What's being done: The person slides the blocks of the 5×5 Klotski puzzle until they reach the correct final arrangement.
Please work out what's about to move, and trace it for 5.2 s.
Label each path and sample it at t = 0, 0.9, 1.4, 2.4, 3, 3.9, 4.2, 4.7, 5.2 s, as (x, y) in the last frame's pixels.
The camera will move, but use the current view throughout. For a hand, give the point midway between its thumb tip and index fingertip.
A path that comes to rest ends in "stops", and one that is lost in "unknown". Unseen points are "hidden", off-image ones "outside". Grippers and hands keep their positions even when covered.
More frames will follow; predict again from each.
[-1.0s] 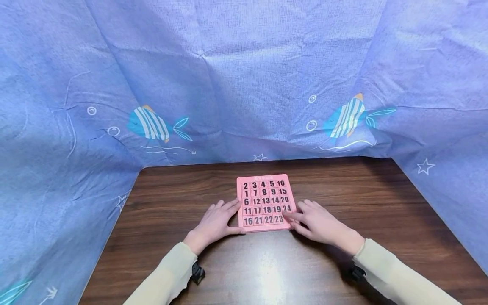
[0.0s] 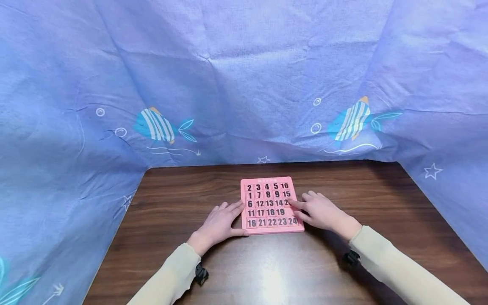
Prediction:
right hand: (291, 210) (291, 202) (291, 208) (285, 195) (286, 194) (275, 193) (260, 195) (268, 195) (251, 196)

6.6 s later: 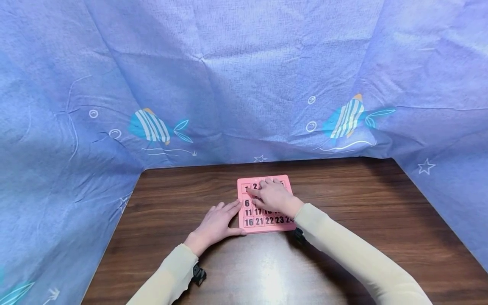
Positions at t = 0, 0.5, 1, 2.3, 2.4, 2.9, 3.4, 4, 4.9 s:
pink tile number 16: (249, 223) (249, 223) (249, 223) (249, 223) (249, 224) (248, 214) stops
pink tile number 21: (259, 222) (259, 222) (259, 222) hidden hidden hidden (258, 222) (249, 224) (249, 222)
pink tile number 22: (270, 221) (270, 221) (270, 221) hidden hidden hidden hidden hidden (259, 222)
right hand: (249, 197) (251, 208) (251, 202) (251, 221) (253, 227) (254, 222) (262, 224) (256, 231) (269, 230)

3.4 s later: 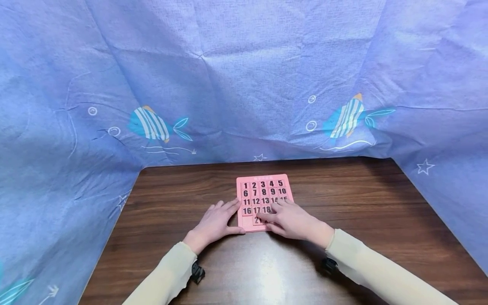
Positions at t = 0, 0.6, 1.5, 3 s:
pink tile number 21: (258, 221) (249, 222) stops
right hand: (261, 223) (255, 230) (268, 228) (290, 226)

